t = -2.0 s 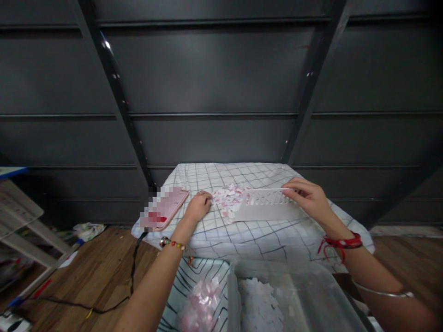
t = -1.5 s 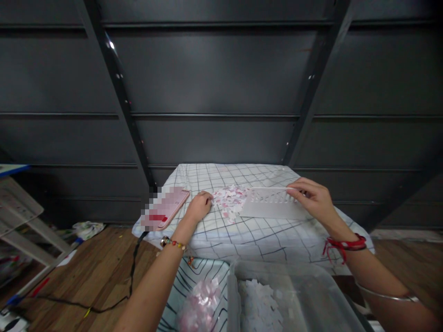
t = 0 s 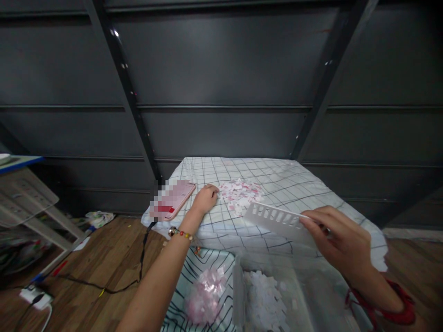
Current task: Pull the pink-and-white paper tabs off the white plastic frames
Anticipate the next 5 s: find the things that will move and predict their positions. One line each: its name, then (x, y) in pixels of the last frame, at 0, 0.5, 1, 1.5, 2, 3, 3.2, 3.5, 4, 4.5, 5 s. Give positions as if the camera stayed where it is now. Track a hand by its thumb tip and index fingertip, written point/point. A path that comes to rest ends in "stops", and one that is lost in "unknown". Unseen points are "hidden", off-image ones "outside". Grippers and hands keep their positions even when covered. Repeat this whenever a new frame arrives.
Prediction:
white slotted plastic panel: (278, 223) (271, 233) (268, 242) (283, 216) (274, 194) (285, 199) stops
left hand: (214, 194)/(220, 193) (214, 194)/(221, 193) (214, 193)/(221, 193) (214, 194)/(221, 192) (214, 193)/(221, 192) (251, 256)/(257, 257) (247, 273)/(253, 271) (245, 276)/(252, 273) (243, 276)/(250, 276) (242, 276)/(251, 274) (213, 271)/(217, 272)
right hand: (304, 218)/(299, 219) (301, 231)/(296, 232) (302, 240)/(298, 240) (312, 215)/(308, 215) (294, 187)/(293, 187) (294, 217)/(289, 217) (268, 269)/(264, 273) (263, 274)/(254, 279) (245, 277)/(241, 275) (261, 271)/(262, 276) (218, 268)/(219, 270)

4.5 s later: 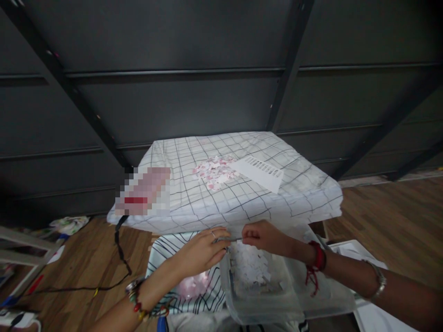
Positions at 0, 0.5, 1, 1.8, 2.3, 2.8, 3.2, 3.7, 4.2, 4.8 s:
white slotted plastic panel: (260, 172) (260, 172) (260, 172) (260, 172) (259, 174) (260, 169) (256, 154) (242, 172) (239, 172) (244, 177)
left hand: (225, 252)/(233, 248) (194, 256)/(199, 256) (184, 252)/(187, 257) (179, 220)/(181, 218) (193, 176)/(193, 169) (192, 176)/(190, 168) (191, 176)/(188, 170) (190, 177)/(190, 173) stops
right hand: (243, 242)/(244, 246) (200, 251)/(201, 252) (190, 252)/(190, 256) (234, 180)/(231, 184) (260, 168)/(263, 165) (264, 155)/(267, 156) (259, 139)/(256, 140) (252, 158)/(241, 160) (253, 160)/(243, 163) (258, 161)/(248, 165)

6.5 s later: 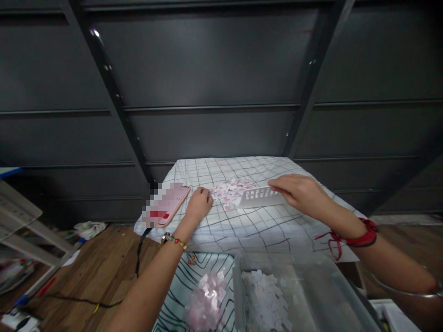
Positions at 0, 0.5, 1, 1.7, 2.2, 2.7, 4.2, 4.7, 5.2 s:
white slotted plastic panel: (263, 196) (269, 200) (278, 205) (253, 199) (257, 201) (253, 200) (263, 198) (252, 204) (254, 211)
right hand: (275, 188)/(266, 188) (283, 189)/(274, 190) (290, 191)/(281, 190) (268, 191)/(259, 190) (275, 191)/(264, 191) (272, 192)/(261, 192) (281, 191)/(270, 191) (274, 196)/(262, 196) (276, 209)/(266, 208)

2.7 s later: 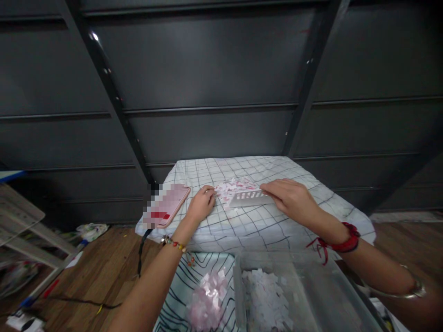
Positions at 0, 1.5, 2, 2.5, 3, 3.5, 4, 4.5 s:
white slotted plastic panel: (252, 199) (261, 197) (251, 203) (252, 210) (233, 228) (256, 197) (250, 200) (252, 199)
left hand: (212, 197)/(218, 195) (212, 197)/(218, 195) (213, 197)/(218, 195) (210, 201)/(216, 197) (204, 226)/(205, 212) (205, 215)/(205, 209) (212, 208)/(210, 198) (212, 207)/(210, 198)
right hand: (270, 192)/(259, 191) (280, 190)/(268, 190) (273, 195)/(261, 195) (274, 207)/(264, 207) (262, 230)/(247, 230) (276, 195)/(266, 192) (266, 192)/(256, 192) (269, 191)/(260, 191)

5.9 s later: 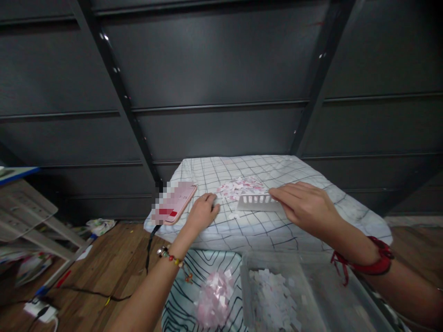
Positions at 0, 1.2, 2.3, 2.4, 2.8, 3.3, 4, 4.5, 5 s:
white slotted plastic panel: (260, 203) (260, 206) (279, 217) (283, 217) (274, 206) (252, 190) (266, 175) (259, 192) (271, 189)
left hand: (218, 205)/(219, 198) (217, 205)/(219, 198) (233, 216)/(236, 202) (239, 219)/(242, 204) (219, 210)/(219, 195) (216, 209)/(215, 198) (217, 193)/(214, 184) (220, 189)/(215, 179) (219, 188)/(216, 180)
right hand: (282, 197)/(269, 197) (286, 200)/(271, 201) (300, 199)/(288, 202) (303, 200)/(293, 201) (291, 196)/(282, 194) (270, 183)/(255, 180) (283, 169)/(277, 163) (275, 179)/(268, 176) (286, 175)/(280, 173)

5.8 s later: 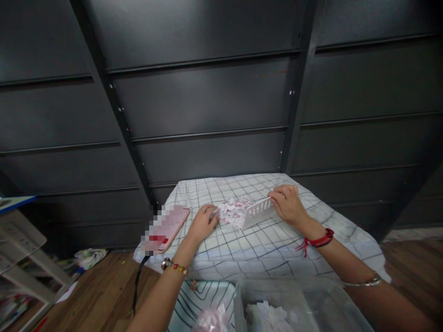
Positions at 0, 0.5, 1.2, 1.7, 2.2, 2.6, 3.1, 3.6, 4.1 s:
white slotted plastic panel: (260, 212) (260, 212) (270, 222) (276, 232) (240, 209) (241, 212) (243, 221) (240, 216) (243, 221)
left hand: (217, 216)/(220, 210) (225, 225)/(230, 219) (223, 223)/(228, 220) (223, 223)/(228, 220) (206, 214)/(208, 210) (207, 216)/(209, 212) stops
right hand: (271, 199)/(266, 197) (271, 199)/(267, 197) (282, 206)/(278, 205) (289, 215)/(285, 214) (250, 198)/(249, 198) (251, 200)/(249, 199) (255, 211)/(251, 210) stops

